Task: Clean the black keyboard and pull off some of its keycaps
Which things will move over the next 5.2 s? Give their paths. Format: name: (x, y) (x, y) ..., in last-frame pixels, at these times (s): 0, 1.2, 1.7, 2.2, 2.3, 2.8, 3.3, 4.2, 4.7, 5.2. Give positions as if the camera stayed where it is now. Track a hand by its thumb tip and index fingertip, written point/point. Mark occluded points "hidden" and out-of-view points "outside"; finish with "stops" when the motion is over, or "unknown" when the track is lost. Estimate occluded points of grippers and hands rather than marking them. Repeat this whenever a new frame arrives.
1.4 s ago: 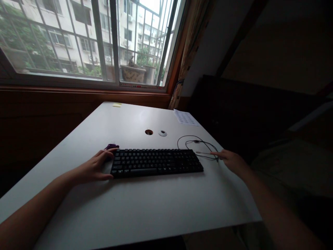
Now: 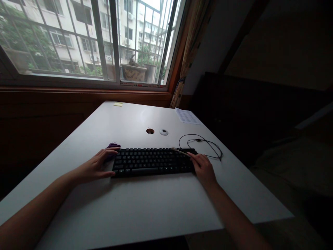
left hand: (113, 171)/(117, 154) (111, 163)/(120, 160) (110, 165)/(118, 165) (111, 167)/(119, 167) (111, 167)/(119, 167) (111, 166)/(119, 167) (114, 166)/(119, 156) (114, 167)/(120, 152) (120, 168)/(129, 161) (124, 169)/(131, 159)

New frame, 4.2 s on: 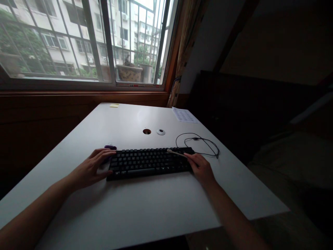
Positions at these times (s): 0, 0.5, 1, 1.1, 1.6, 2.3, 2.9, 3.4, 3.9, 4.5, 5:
white toothbrush: (178, 153) (178, 154) (177, 154) (177, 154) (178, 153) (181, 151) (178, 152) (141, 167) (124, 169) (145, 168) (169, 166)
left hand: (110, 169)/(116, 154) (116, 170)/(125, 162) (120, 171)/(127, 161) (120, 170)/(127, 160) (116, 168)/(122, 154) (113, 174)/(117, 151) (114, 173)/(117, 152) (114, 173)/(117, 153) stops
right hand: (189, 159)/(184, 154) (189, 159)/(184, 154) (189, 159)/(183, 154) (189, 159)/(183, 154) (189, 159)/(183, 154) (191, 158)/(186, 152) (189, 161)/(183, 154) (158, 167)/(148, 165) (143, 168)/(130, 166) (165, 167)/(151, 166) (189, 165)/(175, 164)

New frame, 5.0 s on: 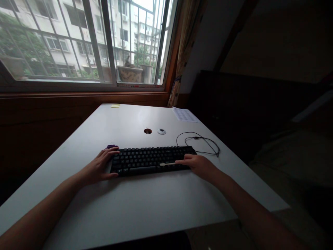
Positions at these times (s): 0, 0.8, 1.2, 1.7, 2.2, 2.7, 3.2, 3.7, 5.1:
white toothbrush: (170, 164) (187, 161) (199, 161) (212, 160) (196, 162) (157, 164) (122, 172) (146, 171) (197, 164)
right hand: (190, 163)/(176, 162) (205, 161)/(192, 160) (216, 162)/(204, 160) (229, 164)/(217, 161) (213, 165)/(201, 161) (174, 164)/(163, 163) (144, 170)/(130, 169) (165, 170)/(152, 169) (217, 174)/(203, 165)

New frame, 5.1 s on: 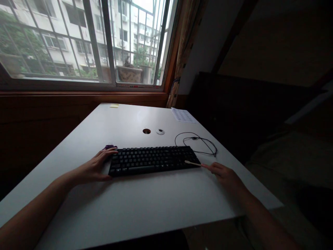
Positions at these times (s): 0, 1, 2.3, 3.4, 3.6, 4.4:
white toothbrush: (195, 164) (191, 168) (143, 158) (151, 153) (161, 152) (185, 150)
right hand: (215, 173)/(201, 165) (209, 173)/(196, 167) (161, 160)/(150, 157) (170, 153)/(156, 151) (178, 153)/(165, 151) (200, 149)/(189, 149)

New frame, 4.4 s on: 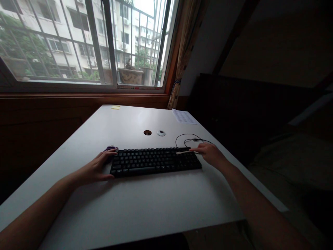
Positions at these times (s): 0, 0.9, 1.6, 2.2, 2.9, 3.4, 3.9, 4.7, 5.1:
white toothbrush: (186, 151) (199, 147) (192, 146) (196, 150) (197, 151) (197, 150) (189, 147) stops
purple cleaning cloth: (110, 148) (110, 148) (110, 148) (110, 148) (106, 149) (102, 141) (107, 144) (118, 144) (116, 148)
left hand: (112, 175)/(116, 154) (112, 174)/(117, 153) (111, 175)/(117, 153) (102, 157)/(105, 150) (100, 153)/(101, 151) (95, 146)/(93, 145) (104, 152)/(104, 149) (114, 166)/(113, 147) (117, 177)/(118, 148)
right hand: (201, 151)/(190, 150) (210, 152)/(204, 148) (200, 151)/(197, 147) (206, 154)/(202, 150) (202, 153)/(197, 149) (202, 152)/(197, 147) (181, 153)/(175, 150) (128, 154)/(125, 150) (125, 159)/(121, 159)

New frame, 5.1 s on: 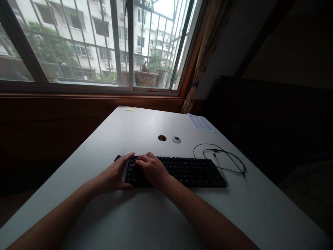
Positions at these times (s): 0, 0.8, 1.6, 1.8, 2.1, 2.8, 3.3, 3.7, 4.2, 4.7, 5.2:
purple cleaning cloth: (137, 162) (182, 171) (137, 175) (138, 182) (157, 185) (196, 187) (149, 178) (144, 181) (148, 183) (152, 179) (152, 180)
right hand: (139, 166)/(135, 166) (189, 173)/(180, 172) (143, 175)/(137, 172) (141, 183)/(137, 181) (160, 185)/(155, 183) (205, 187)/(194, 185) (153, 181)/(147, 179) (142, 187)/(138, 185) (144, 185)/(140, 186) stops

